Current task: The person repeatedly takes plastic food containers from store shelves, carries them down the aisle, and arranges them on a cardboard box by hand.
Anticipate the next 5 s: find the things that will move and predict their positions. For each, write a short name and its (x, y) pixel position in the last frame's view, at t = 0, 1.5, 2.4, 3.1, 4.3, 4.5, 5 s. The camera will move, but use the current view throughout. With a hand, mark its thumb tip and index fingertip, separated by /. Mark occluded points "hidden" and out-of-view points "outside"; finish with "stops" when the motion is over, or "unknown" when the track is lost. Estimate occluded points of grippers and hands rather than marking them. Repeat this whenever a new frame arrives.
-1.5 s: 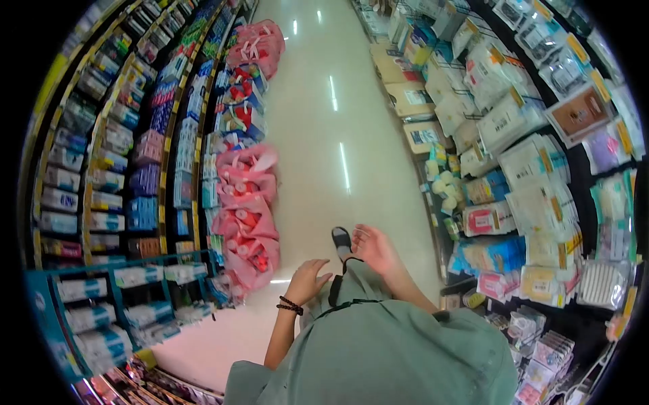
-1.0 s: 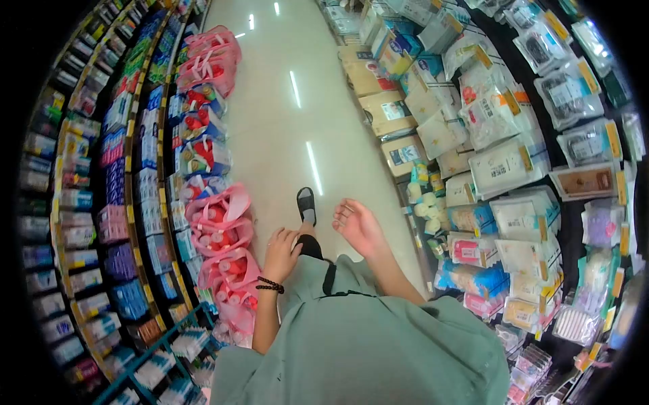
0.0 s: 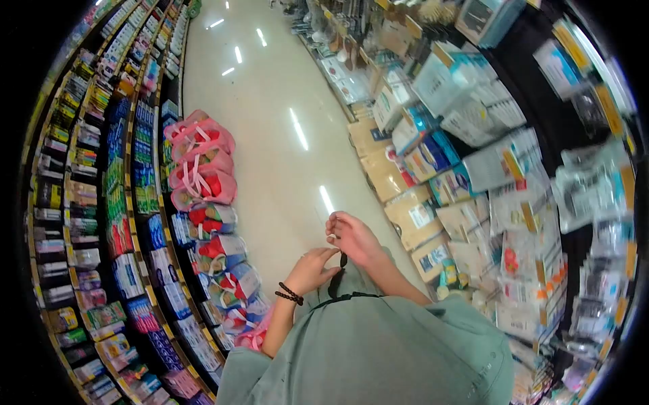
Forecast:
left hand: (338, 267)/(336, 248) outside outside outside outside outside outside
right hand: (338, 213)/(333, 217) outside outside outside outside outside outside

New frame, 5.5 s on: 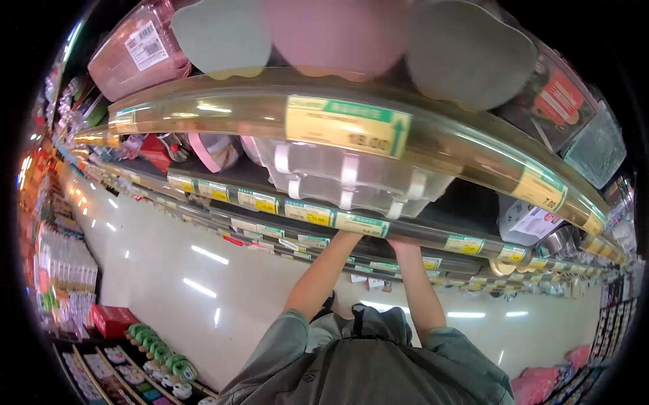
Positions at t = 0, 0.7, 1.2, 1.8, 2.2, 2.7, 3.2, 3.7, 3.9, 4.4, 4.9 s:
round clear plastic food container with white label: hidden (372, 255) (396, 378) (489, 385) (525, 376) (550, 371) (573, 355) (590, 335) (593, 334) (599, 339) (602, 342)
left hand: (380, 205)/(377, 199) (356, 272)/(351, 263) (381, 371)/(384, 354) (487, 378)/(491, 359) (532, 363)/(529, 354) (555, 362)/(553, 355) (579, 345)/(574, 342) (593, 322)/(588, 326) (597, 322)/(592, 327) (604, 331)/(601, 332) (605, 334)/(602, 337)
right hand: (410, 203)/(397, 193) (390, 280)/(409, 261) (410, 388)/(423, 370) outside/(487, 396) (518, 395)/(524, 385) (545, 385)/(544, 380) (570, 366)/(569, 367) (588, 347)/(588, 346) (592, 345)/(592, 344) (597, 348)/(596, 347) (600, 350)/(599, 350)

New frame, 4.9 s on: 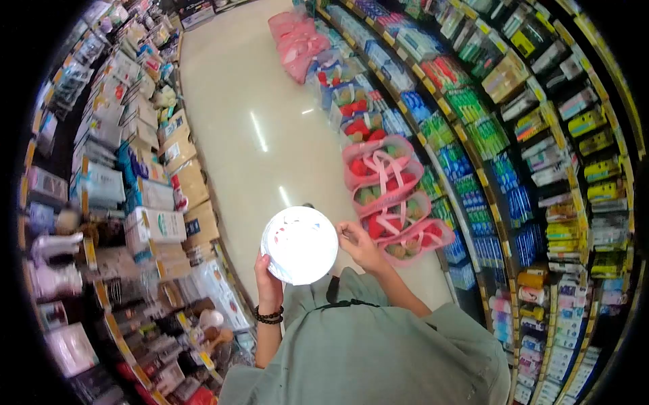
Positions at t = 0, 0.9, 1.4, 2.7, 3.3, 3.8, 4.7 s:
round clear plastic food container with white label: (299, 245) (230, 64) (215, 27) outside outside outside outside
left hand: (262, 254)/(276, 242) (205, 59)/(217, 62) (196, 25)/(204, 27) outside outside outside outside
right hand: (336, 238)/(335, 236) (250, 40)/(250, 42) (229, 9)/(229, 10) outside outside outside outside

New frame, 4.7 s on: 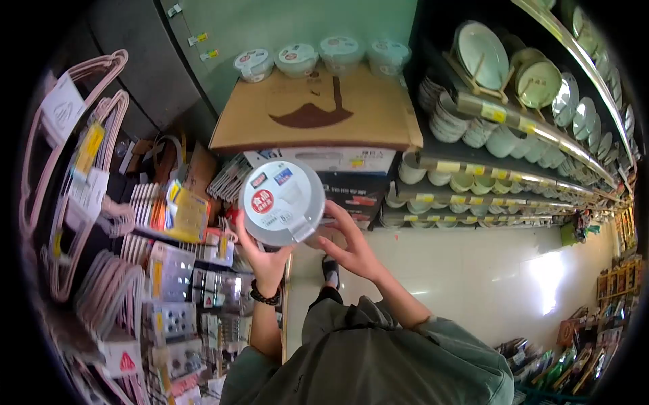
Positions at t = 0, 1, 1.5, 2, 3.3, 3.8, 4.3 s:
round clear plastic food container with white label: (282, 201) (245, 89) (244, 90) (244, 90) hidden hidden hidden
left hand: (298, 240)/(242, 209) (251, 101)/(224, 89) (269, 211)/(250, 207) (319, 363)/(304, 366) outside outside unknown
right hand: (320, 243)/(326, 200) (264, 105)/(266, 97) (270, 179)/(257, 197) (282, 303)/(281, 318) outside outside unknown

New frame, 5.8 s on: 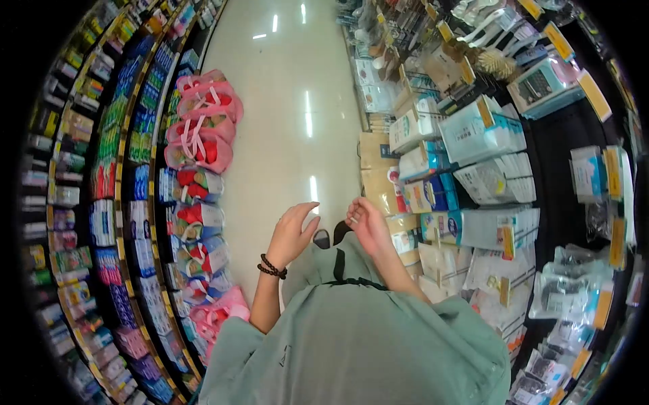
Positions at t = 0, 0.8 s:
left hand: (317, 219)/(316, 203) (310, 28)/(311, 25)
right hand: (360, 200)/(355, 203) (328, 20)/(325, 21)

